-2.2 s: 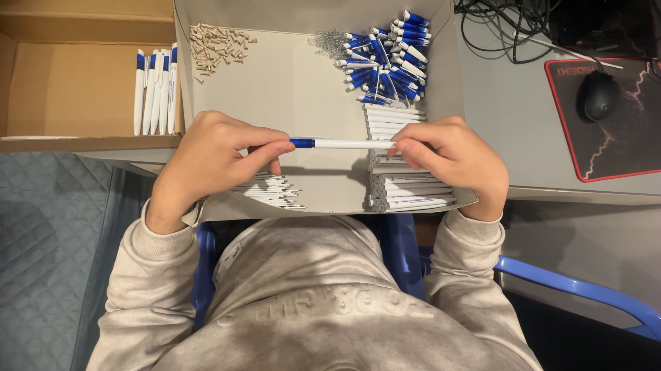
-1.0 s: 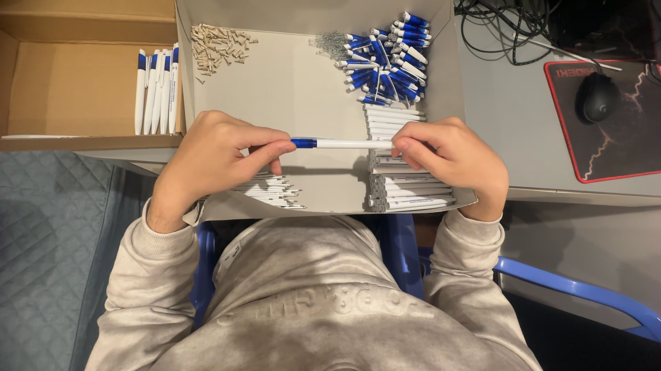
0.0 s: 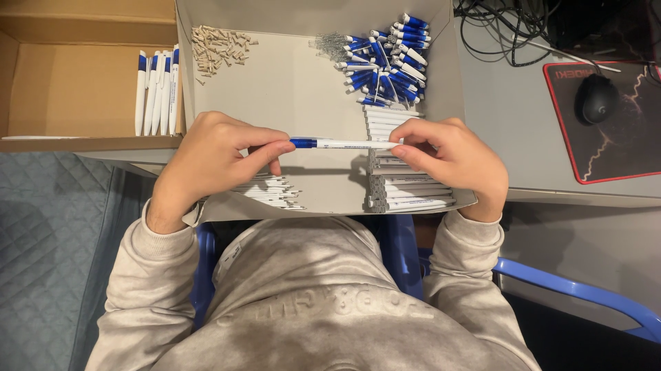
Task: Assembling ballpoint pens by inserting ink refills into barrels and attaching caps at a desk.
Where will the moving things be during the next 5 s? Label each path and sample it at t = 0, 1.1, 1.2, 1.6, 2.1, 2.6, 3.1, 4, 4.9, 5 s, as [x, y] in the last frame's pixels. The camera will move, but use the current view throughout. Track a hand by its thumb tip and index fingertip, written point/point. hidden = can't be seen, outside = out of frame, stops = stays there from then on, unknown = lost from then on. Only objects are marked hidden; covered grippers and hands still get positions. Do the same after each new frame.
white pen barrel: [360, 145] [362, 145] [362, 146] [363, 146] [362, 147] [367, 140] [372, 135] [368, 143] stops
blue pen cap with white clip: [304, 143] [304, 143] [304, 143] [305, 144] [304, 146] [301, 138] [287, 111] [301, 20] hidden hidden
small beige pen plunger: hidden hidden hidden hidden hidden hidden [320, 129] [318, 142] [312, 147] [313, 149]
left hand: [281, 144]/[298, 149] [281, 144]/[297, 149] [281, 144]/[298, 149] [281, 145]/[298, 149] [282, 146]/[292, 157] [276, 134]/[284, 153] [269, 113]/[282, 103] [289, 27]/[293, 36] unknown

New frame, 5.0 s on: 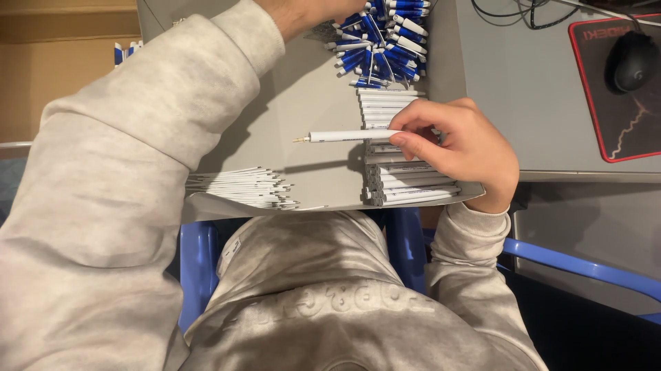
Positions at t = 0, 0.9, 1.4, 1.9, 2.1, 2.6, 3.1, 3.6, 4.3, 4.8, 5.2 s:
white pen barrel: [356, 135] [362, 124] [363, 123] [364, 124] [362, 119] [372, 129] [376, 127] [379, 124] [380, 128] stops
small beige pen plunger: [299, 139] [306, 123] hidden hidden hidden hidden hidden hidden hidden hidden hidden
thin white ink refill: hidden hidden [314, 118] [313, 119] [313, 111] [316, 119] [318, 127] [308, 124] [248, 152] [234, 163] hidden
right hand: [396, 135]/[390, 139] [400, 129]/[402, 136] [401, 129]/[404, 134] [404, 130]/[396, 135] [401, 127]/[403, 133] [396, 139]/[394, 129] [400, 131]/[389, 129] [405, 127]/[393, 126] [407, 126]/[384, 126] stops

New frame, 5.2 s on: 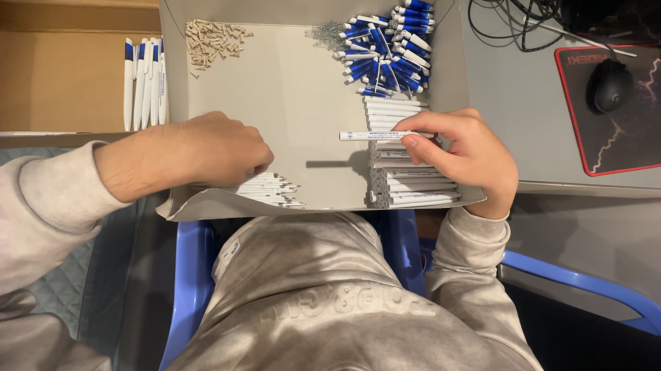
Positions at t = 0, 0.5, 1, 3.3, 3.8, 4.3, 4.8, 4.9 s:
white pen barrel: [385, 135] [383, 141] [384, 136] [411, 193] [412, 192] [412, 195] hidden hidden
assembled white and blue pen: [128, 85] [128, 85] [128, 85] [128, 85] [121, 78] [119, 65] [159, 42] [177, 32]
left hand: [243, 166]/[248, 170] [319, 153]/[331, 131] [337, 150]/[345, 143] unknown
right hand: [409, 134]/[390, 135] [407, 139]/[387, 138] [398, 139]/[379, 130] [436, 196]/[423, 186] [439, 196]/[422, 187] [436, 191]/[416, 176] [421, 136]/[414, 132] [409, 136]/[402, 113]

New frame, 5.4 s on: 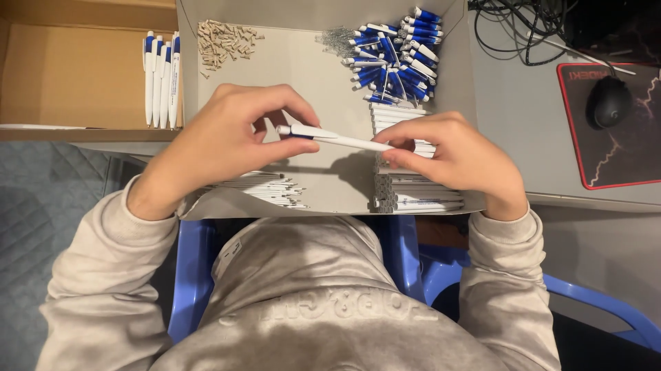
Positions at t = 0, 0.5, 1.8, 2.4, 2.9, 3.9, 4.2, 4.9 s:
assembled white and blue pen: [339, 139] [354, 146] [357, 141] [360, 142] [361, 142] [358, 141] [358, 142] [351, 141]
left hand: [314, 147]/[310, 129] [300, 153]/[312, 126] [305, 143]/[310, 135] [307, 149]/[313, 142] [301, 143]/[311, 157] [302, 147]/[314, 136] [295, 144]/[310, 148] [287, 142]/[306, 142]
right hand: [386, 156]/[377, 147] [394, 145]/[384, 142] [392, 157]/[385, 149] [400, 139]/[400, 159] [397, 137]/[396, 150] [401, 132]/[406, 159] [398, 136]/[401, 154] [401, 136]/[400, 146]

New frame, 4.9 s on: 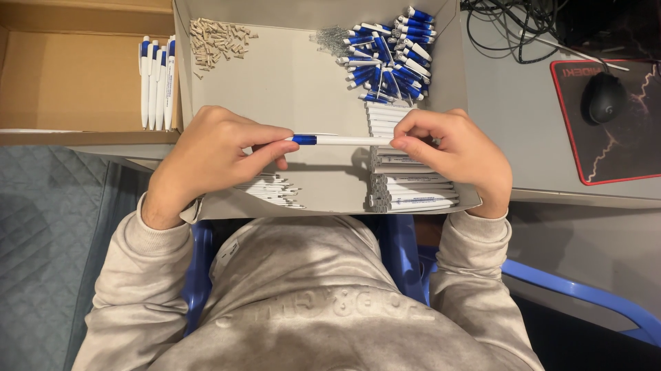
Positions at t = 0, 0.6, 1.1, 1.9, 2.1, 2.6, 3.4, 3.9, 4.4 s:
right hand: [397, 137]/[396, 146] [399, 138]/[395, 152] [398, 133]/[395, 157] [396, 135]/[397, 160] [395, 142]/[392, 156] [395, 139]/[398, 160] [398, 142]/[391, 151] [397, 136]/[399, 159] [399, 137]/[396, 152]

